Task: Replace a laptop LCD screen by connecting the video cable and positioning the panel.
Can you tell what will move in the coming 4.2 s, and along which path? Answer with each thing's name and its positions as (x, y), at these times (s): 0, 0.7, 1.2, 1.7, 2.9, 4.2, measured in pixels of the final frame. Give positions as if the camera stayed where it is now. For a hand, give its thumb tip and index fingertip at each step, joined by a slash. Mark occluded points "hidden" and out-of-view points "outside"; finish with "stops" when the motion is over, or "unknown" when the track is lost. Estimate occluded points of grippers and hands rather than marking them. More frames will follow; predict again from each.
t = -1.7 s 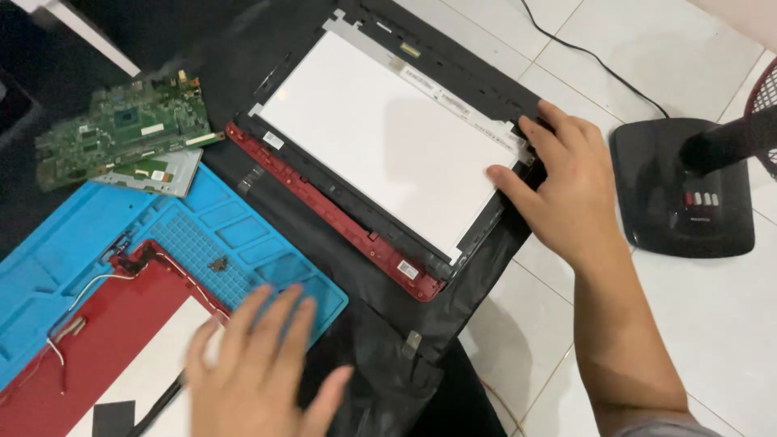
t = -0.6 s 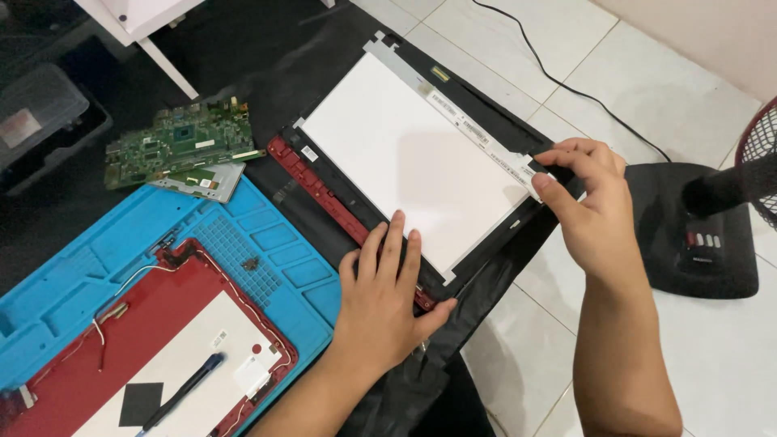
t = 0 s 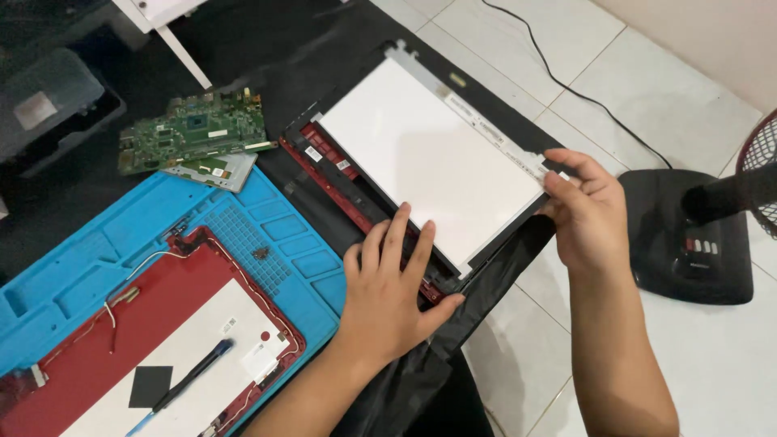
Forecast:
LCD screen panel: (431, 160) (345, 331) outside (42, 339) (21, 345) outside
left hand: (455, 298)/(429, 223) outside outside outside outside outside
right hand: (551, 174)/(550, 156) (497, 257)/(497, 233) (216, 346)/(217, 345) (174, 235)/(204, 272) (172, 277)/(179, 289) (153, 326)/(141, 308)

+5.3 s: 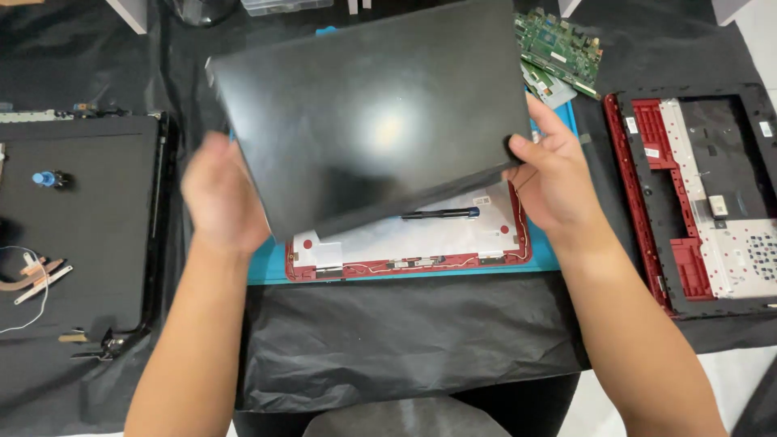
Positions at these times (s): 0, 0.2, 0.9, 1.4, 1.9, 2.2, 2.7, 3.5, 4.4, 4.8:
LCD screen panel: (376, 119) (369, 174) (416, 203) (376, 136) (407, 134) (423, 121) (442, 110) (372, 55) (338, 74) (338, 75)
white antenna wire: (427, 122) (427, 122) (427, 122) (427, 122) (427, 122) (427, 122) (427, 122) (416, 105) (457, 92) (449, 88)
left hand: (234, 141)/(279, 106) (188, 136)/(286, 131) (338, 193)/(355, 194) (372, 193)/(385, 183) (290, 148)/(262, 115) (311, 158)/(268, 83) (353, 116)/(340, 107) (328, 81)/(321, 76) (322, 93)/(313, 80) (322, 93)/(312, 84)
right hand: (512, 139)/(508, 93) (518, 142)/(501, 103) (534, 133)/(529, 106) (482, 172)/(480, 151) (521, 142)/(519, 129) (537, 132)/(530, 123) (549, 127)/(583, 87) (454, 106)/(455, 96) (476, 103)/(479, 97) (463, 110)/(463, 103)

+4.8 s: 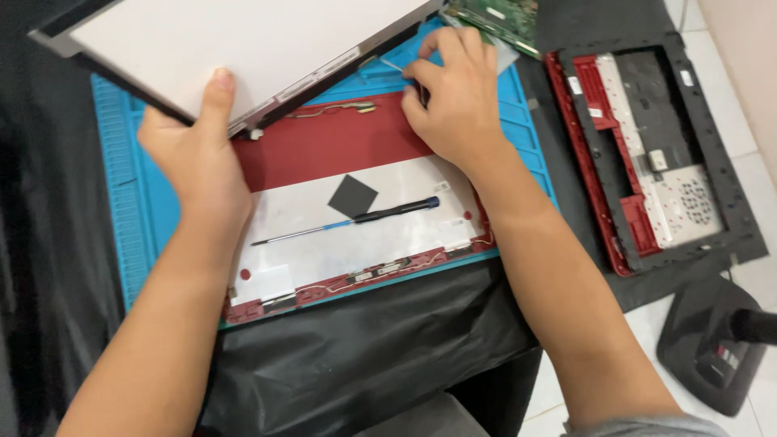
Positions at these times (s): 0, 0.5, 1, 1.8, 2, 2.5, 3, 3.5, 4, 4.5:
LCD screen panel: (243, 49) (268, 51) (264, 50) (250, 56) (258, 59) (257, 61) (263, 63) (270, 67) stops
video cable with connector: (364, 107) (364, 107) (367, 93) (365, 87) (360, 82) stops
white antenna wire: (393, 66) (353, 86) stops
left hand: (223, 76)/(206, 62) (219, 63)/(210, 54) (203, 59)/(189, 49) (182, 57)/(169, 40) (185, 59)/(174, 44) (184, 62)/(174, 47) (189, 63)/(174, 47) (198, 69)/(189, 57) (204, 76)/(190, 63) (211, 79)/(195, 71)
right hand: (409, 90)/(409, 82) (369, 100)/(368, 96) (365, 95)/(368, 87) (371, 86)/(401, 82) (369, 86)/(403, 87) (367, 87)/(404, 93) stops

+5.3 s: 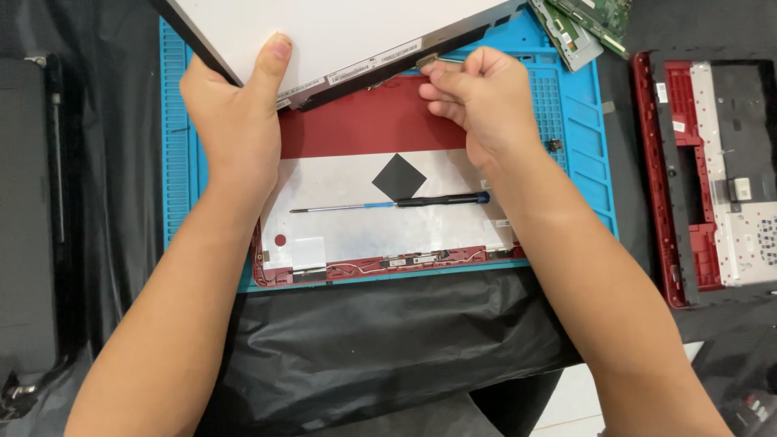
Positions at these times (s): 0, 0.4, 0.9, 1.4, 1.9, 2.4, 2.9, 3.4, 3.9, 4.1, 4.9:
LCD screen panel: (340, 39) (337, 38) (335, 39) (330, 40) (342, 39) (360, 31) (354, 33) stops
video cable with connector: (427, 61) (423, 60) (422, 62) (421, 58) (424, 66) (422, 79) stops
left hand: (283, 43)/(267, 34) (281, 44)/(262, 36) (289, 50)/(265, 40) (288, 55)/(268, 44) (294, 56)/(277, 44) (286, 51)/(276, 33) (273, 48)/(266, 30) (266, 48)/(260, 27) (259, 48)/(253, 25) stops
right hand: (438, 69)/(465, 80) (438, 74)/(467, 81) (436, 72)/(465, 75) (433, 73)/(460, 76) (444, 89)/(471, 85) (537, 48)/(561, 9) (484, 81)/(498, 49) (487, 69)/(494, 47) (477, 70)/(492, 50) (475, 67)/(490, 44) (495, 62)/(521, 26)

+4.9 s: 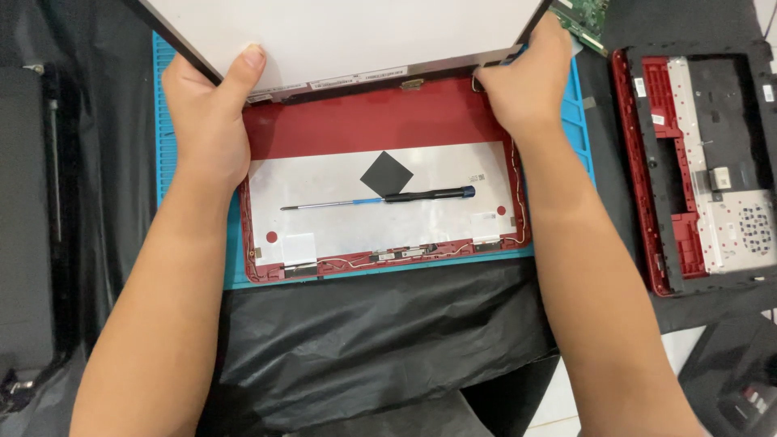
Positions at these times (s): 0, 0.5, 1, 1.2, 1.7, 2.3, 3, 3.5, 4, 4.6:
LCD screen panel: (346, 39) (402, 61) (389, 164) (397, 164) (389, 158) (392, 157) (389, 156) (385, 163) (380, 164) (385, 174)
blue and black screwdriver: (381, 199) (381, 199) hidden hidden hidden hidden (376, 232) (397, 304) (518, 130) (517, 133)
left hand: (255, 54)/(247, 31) (292, 82)/(288, 70) (285, 174)/(284, 129) (268, 163)/(267, 121) (252, 150)/(256, 109) (257, 143)/(252, 106) (259, 142)/(249, 108) (255, 151)/(253, 110) (240, 149)/(253, 115) (279, 170)/(255, 141)
right hand: (484, 61)/(507, 25) (594, 54)/(581, 33) (511, 145)/(507, 116) (510, 145)/(503, 121) (510, 141)/(525, 113) (411, 258)/(378, 230) (398, 241)/(382, 219) (417, 290)/(406, 273) (486, 157)/(516, 121) (489, 164)/(510, 135)

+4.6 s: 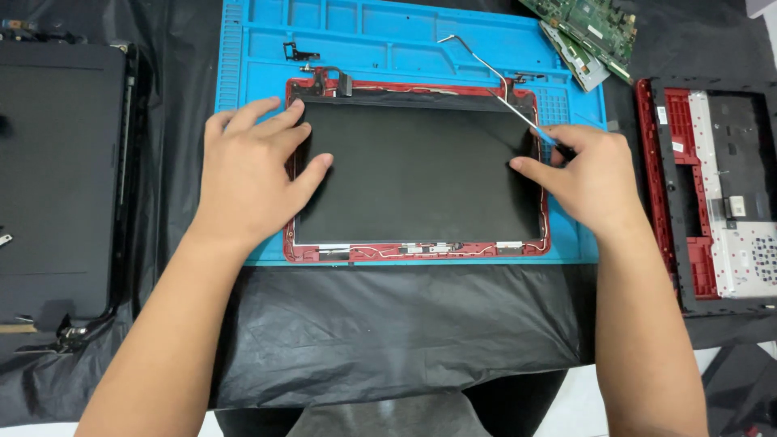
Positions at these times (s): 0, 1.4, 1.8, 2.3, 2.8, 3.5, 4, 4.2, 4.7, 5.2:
blue and black screwdriver: (546, 138) (532, 146) (529, 145) (534, 142) (525, 149) (523, 150) (520, 147) (534, 122) (681, 77) (672, 90)
left hand: (323, 160)/(302, 133) (433, 144)/(424, 87) (437, 144)/(431, 89) (443, 155)/(430, 96) (379, 108)/(380, 69) (332, 87)/(334, 73) (335, 83)/(330, 90) (335, 89)/(332, 88) (413, 132)/(413, 93) (560, 192)/(567, 162)
right hand: (518, 167)/(539, 140) (505, 165)/(529, 129) (504, 165)/(525, 129) (511, 157)/(529, 131) (503, 166)/(517, 139) (500, 166)/(515, 137) (506, 167)/(518, 137) (541, 146)/(540, 124) (682, 113)/(680, 93) (662, 122)/(678, 89)

